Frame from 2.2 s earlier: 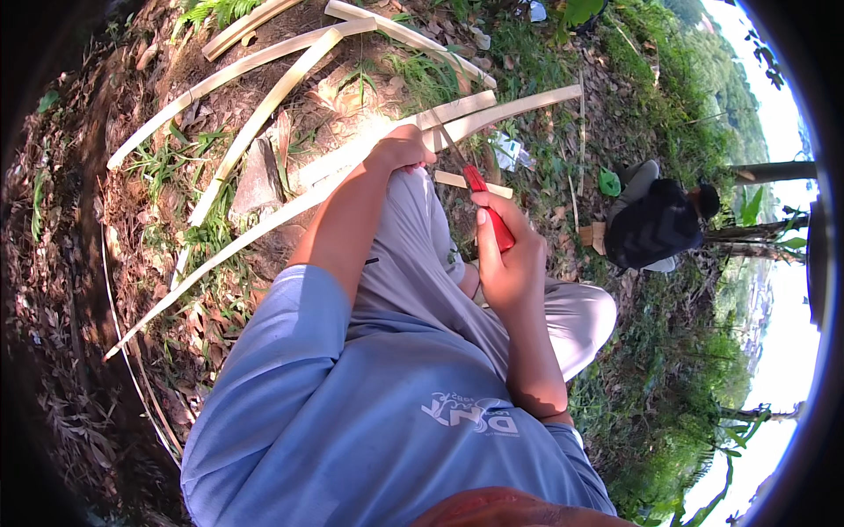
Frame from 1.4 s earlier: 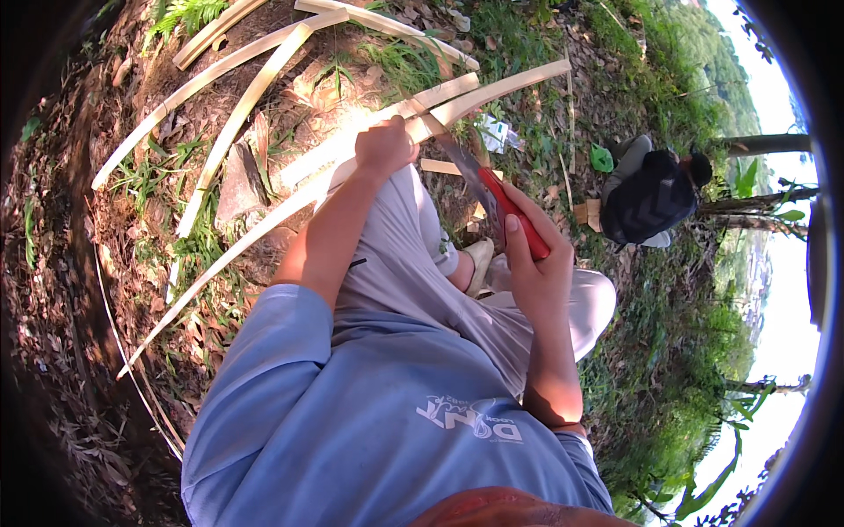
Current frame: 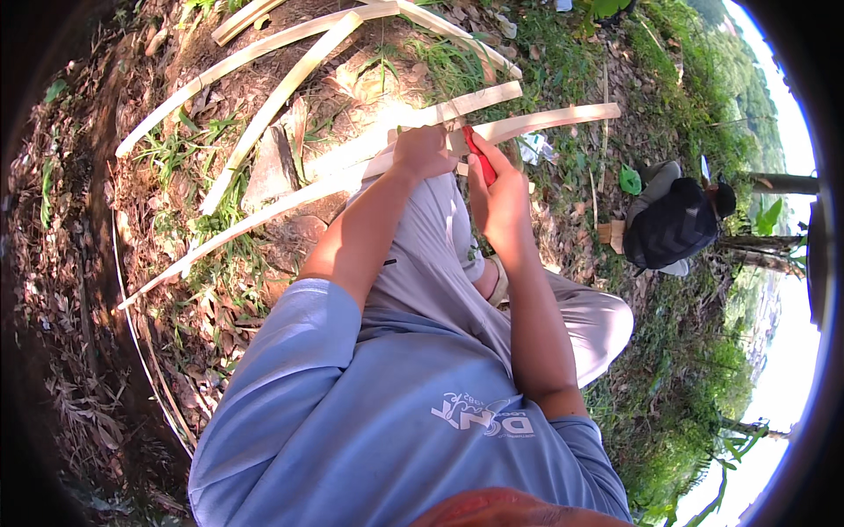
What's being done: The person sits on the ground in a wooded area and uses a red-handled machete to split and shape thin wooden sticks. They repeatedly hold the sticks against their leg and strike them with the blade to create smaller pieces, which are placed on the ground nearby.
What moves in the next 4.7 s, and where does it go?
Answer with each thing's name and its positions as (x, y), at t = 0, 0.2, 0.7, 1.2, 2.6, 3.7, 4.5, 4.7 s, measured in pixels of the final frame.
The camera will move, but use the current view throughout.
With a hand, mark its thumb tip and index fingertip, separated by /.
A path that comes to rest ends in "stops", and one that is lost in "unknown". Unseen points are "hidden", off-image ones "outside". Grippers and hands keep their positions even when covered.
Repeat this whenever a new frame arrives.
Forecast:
red-handled saw: (467, 133) (483, 164) (477, 165) (489, 175) (495, 163) (491, 146) (503, 189) (482, 141)
long tapered bamboo strip: (363, 171) (346, 172) (336, 177) (364, 166) (357, 173) stops
right hand: (474, 159)/(478, 139) (505, 203)/(507, 171) (503, 201)/(506, 174) (508, 223)/(510, 195) (514, 215)/(516, 184) (504, 179)/(507, 160) (525, 234)/(524, 206) (493, 184)/(499, 157)

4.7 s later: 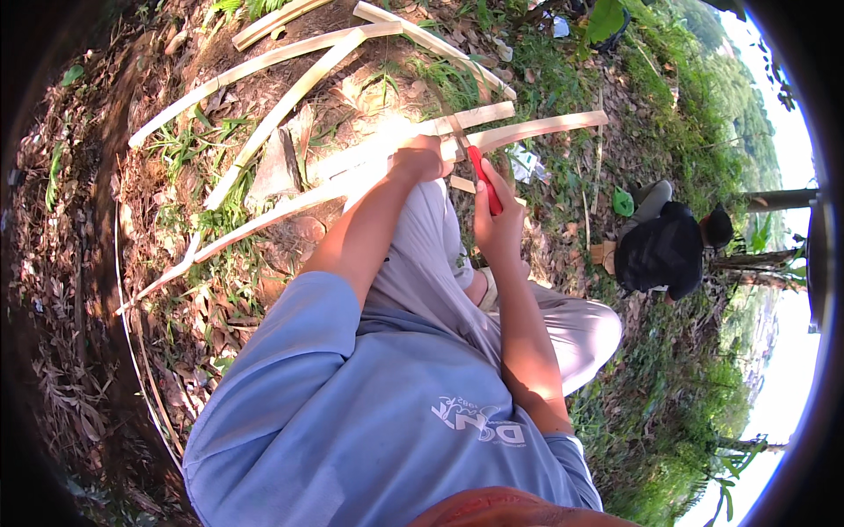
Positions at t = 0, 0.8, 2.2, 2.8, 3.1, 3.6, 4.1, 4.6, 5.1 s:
red-handled saw: (470, 146) (470, 150) (457, 131) (472, 134) (493, 186) (453, 127) (478, 137) (507, 245) (613, 292)
long tapered bamboo strip: (352, 182) (368, 168) (370, 145) (372, 146) (382, 144) (354, 147) (374, 165) (346, 170) (353, 119)
left hand: (444, 167)/(436, 149) (443, 161)/(427, 149) (425, 154)/(423, 146) (429, 159)/(419, 151) (429, 153)/(423, 151) (424, 157)/(421, 150) (440, 157)/(428, 148) (435, 159)/(426, 147) (422, 115)/(411, 103)
right hand: (479, 186)/(485, 161) (468, 184)/(475, 158) (441, 164)/(449, 138) (457, 179)/(462, 154) (474, 240)/(483, 206) (446, 172)/(454, 149) (459, 171)/(474, 143) (523, 309)/(533, 279) (573, 335)/(604, 314)

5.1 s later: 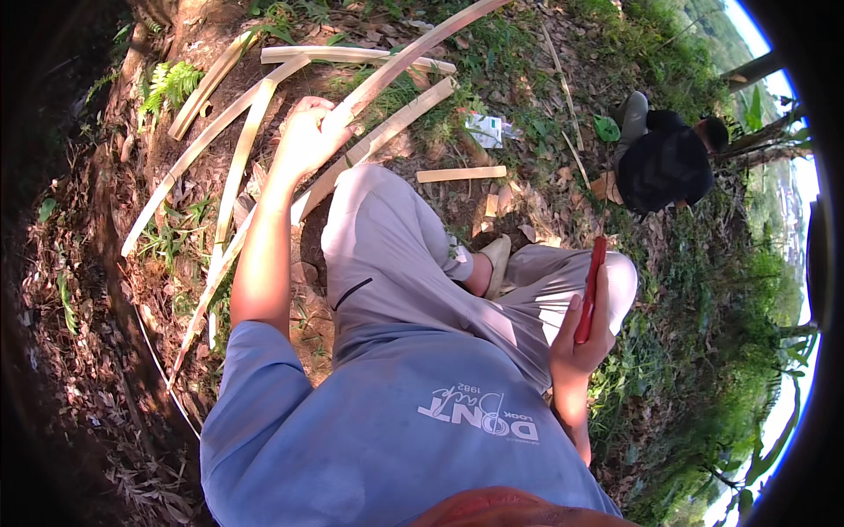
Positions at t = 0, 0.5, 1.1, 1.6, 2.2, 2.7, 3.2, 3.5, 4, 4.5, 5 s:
red-handled saw: (600, 240) (543, 225) (590, 235) (597, 246) (587, 251) (579, 251) (578, 242) (571, 238) (587, 233) (581, 218) (631, 187)
long tapered bamboo strip: (293, 165) (289, 180) (357, 241) (359, 236) (359, 236) (359, 236) (359, 236) (337, 244) (318, 238) (330, 252) (357, 221)
left hand: (350, 135)/(337, 127) (351, 148)/(336, 136) (418, 221)/(395, 191) (284, 126)/(258, 113) (385, 165)/(370, 155) (348, 155)/(348, 142) (366, 148)/(381, 141) (399, 228)/(387, 199) (379, 221)/(365, 192) (386, 243)/(373, 216) (442, 192)/(417, 177)
right hand: (570, 300)/(598, 267) (513, 298)/(541, 254) (598, 285)/(610, 260) (612, 285)/(621, 264) (606, 292)/(615, 272) (600, 297)/(609, 271) (601, 295)/(611, 268) (596, 290)/(605, 264) (609, 291)/(618, 265) (603, 261)/(608, 235) (634, 260)/(654, 230)

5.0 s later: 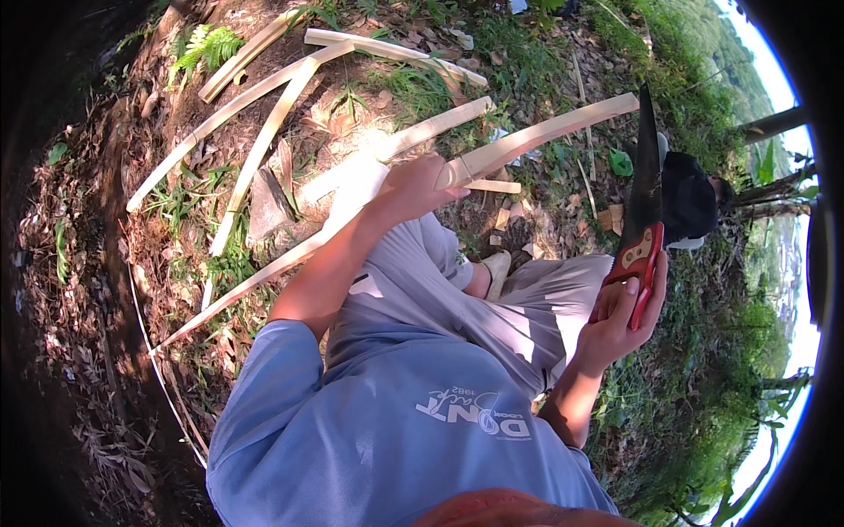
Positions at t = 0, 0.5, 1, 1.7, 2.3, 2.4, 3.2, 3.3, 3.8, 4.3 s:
red-handled saw: (644, 211) (573, 215) (488, 160) (490, 175) (524, 244) (530, 256) (507, 194) (505, 195) (480, 182) (469, 179)
long tapered bamboo strip: (376, 211) (389, 213) (379, 219) (384, 218) (393, 219) (389, 221) (378, 204) (378, 203) (358, 198) (345, 212)
left hand: (463, 195)/(440, 177) (482, 198)/(460, 177) (465, 203)/(454, 190) (466, 207)/(453, 195) (474, 220)/(465, 200) (475, 222)/(465, 205) (445, 188)/(436, 192) (441, 186)/(433, 191) (433, 168)/(427, 164) (437, 179)/(413, 169)
right hand: (640, 278)/(660, 253) (587, 284)/(603, 255) (507, 200)/(513, 182) (508, 212)/(512, 195) (550, 295)/(551, 274) (560, 314)/(561, 289) (533, 229)/(529, 210) (530, 232)/(526, 212) (497, 224)/(500, 198) (493, 222)/(497, 200)

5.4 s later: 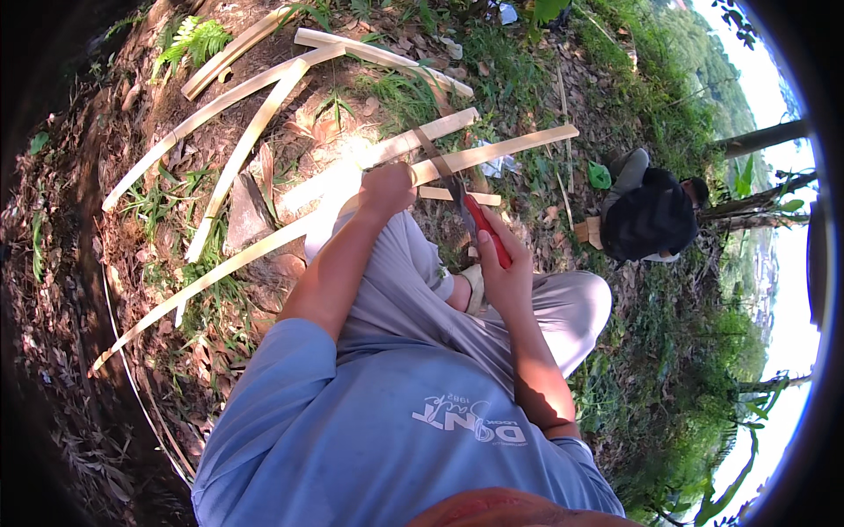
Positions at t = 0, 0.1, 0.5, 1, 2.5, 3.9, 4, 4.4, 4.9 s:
red-handled saw: (463, 198) (485, 229) (458, 175) (462, 182) (450, 176) (472, 206) (468, 205) (462, 213) (488, 232)
long tapered bamboo strip: (330, 211) (334, 213) (337, 208) (338, 207) (308, 192) (321, 212) (317, 213) (303, 216) (296, 217)
left hand: (411, 188)/(406, 181) (411, 187)/(406, 181) (411, 190)/(410, 184) (409, 194)/(408, 190) (399, 162)/(381, 148) (413, 178)/(392, 170) (412, 179)/(391, 172) (412, 187)/(393, 175) (412, 196)/(400, 176)
right hand: (489, 237)/(492, 215) (512, 267)/(514, 241) (479, 208)/(481, 191) (479, 213)/(479, 197) (473, 206)/(469, 185) (500, 232)/(493, 219) (497, 234)/(490, 222) (486, 242)/(484, 227) (517, 265)/(512, 249)

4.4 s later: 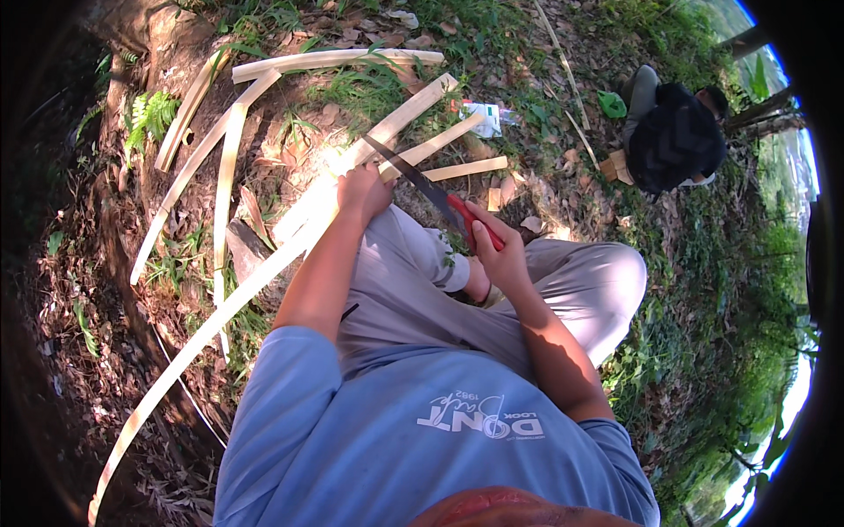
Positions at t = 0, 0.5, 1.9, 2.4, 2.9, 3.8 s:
red-handled saw: (442, 200) (469, 217) (367, 133) (444, 232) (374, 142) (433, 206)
long tapered bamboo strip: (295, 245) (289, 248) (318, 225) (319, 225) (315, 224) (321, 220)
left hand: (392, 182)/(371, 176) (395, 191)/(378, 175) (376, 175)/(363, 163) (381, 173)/(365, 164) (371, 168)/(362, 160) (380, 171)/(372, 165)
right hand: (475, 225)/(471, 208) (509, 247)/(502, 228) (398, 157)/(397, 136) (494, 288)/(486, 252) (411, 174)/(406, 150) (478, 250)/(473, 218)

